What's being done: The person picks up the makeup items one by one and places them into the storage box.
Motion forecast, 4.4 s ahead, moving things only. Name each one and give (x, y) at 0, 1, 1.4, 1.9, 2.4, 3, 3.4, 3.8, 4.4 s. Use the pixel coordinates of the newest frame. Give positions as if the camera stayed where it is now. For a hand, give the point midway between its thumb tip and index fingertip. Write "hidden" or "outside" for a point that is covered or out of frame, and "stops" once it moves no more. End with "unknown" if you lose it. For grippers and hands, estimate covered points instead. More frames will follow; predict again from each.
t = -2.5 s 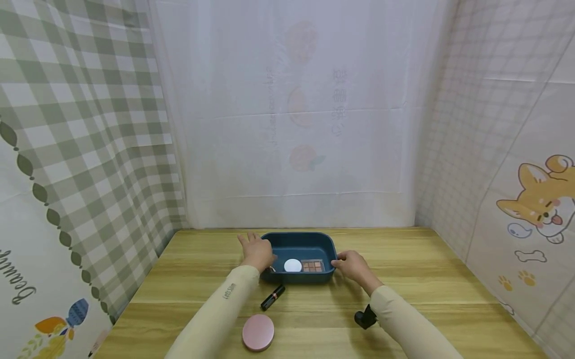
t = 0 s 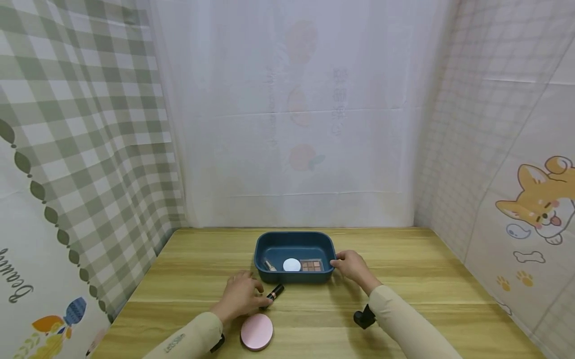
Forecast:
black lipstick tube: (272, 296) (272, 296) (267, 294) (266, 291) (267, 283) (271, 265) (270, 258) (271, 253) (274, 251)
left hand: (272, 302) (272, 304) (266, 302) (264, 299) (265, 290) (269, 274) (269, 264) (271, 259) (274, 257)

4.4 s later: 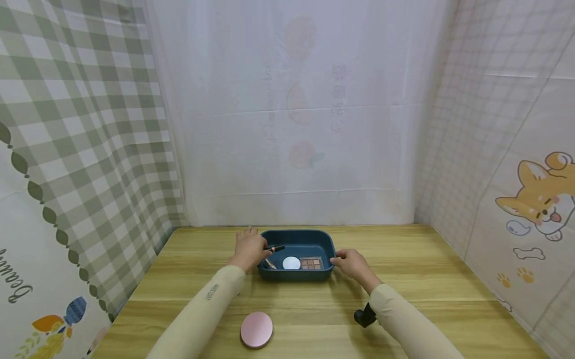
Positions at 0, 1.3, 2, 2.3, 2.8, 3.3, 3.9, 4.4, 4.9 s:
black lipstick tube: (274, 249) (282, 252) (284, 257) stops
left hand: (274, 256) (281, 256) (284, 257) (283, 256) (277, 252) (271, 258) (257, 272) (256, 308) (261, 335)

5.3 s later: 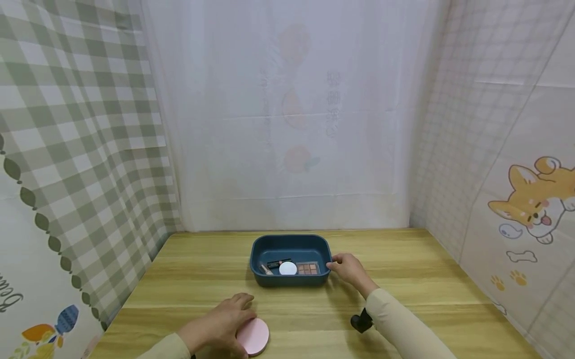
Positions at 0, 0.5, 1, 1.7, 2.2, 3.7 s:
round pink compact: (252, 336) (254, 336) (257, 330) (264, 290) (268, 267) (276, 249)
left hand: (256, 342) (257, 341) (260, 336) (267, 297) (270, 275) (277, 259)

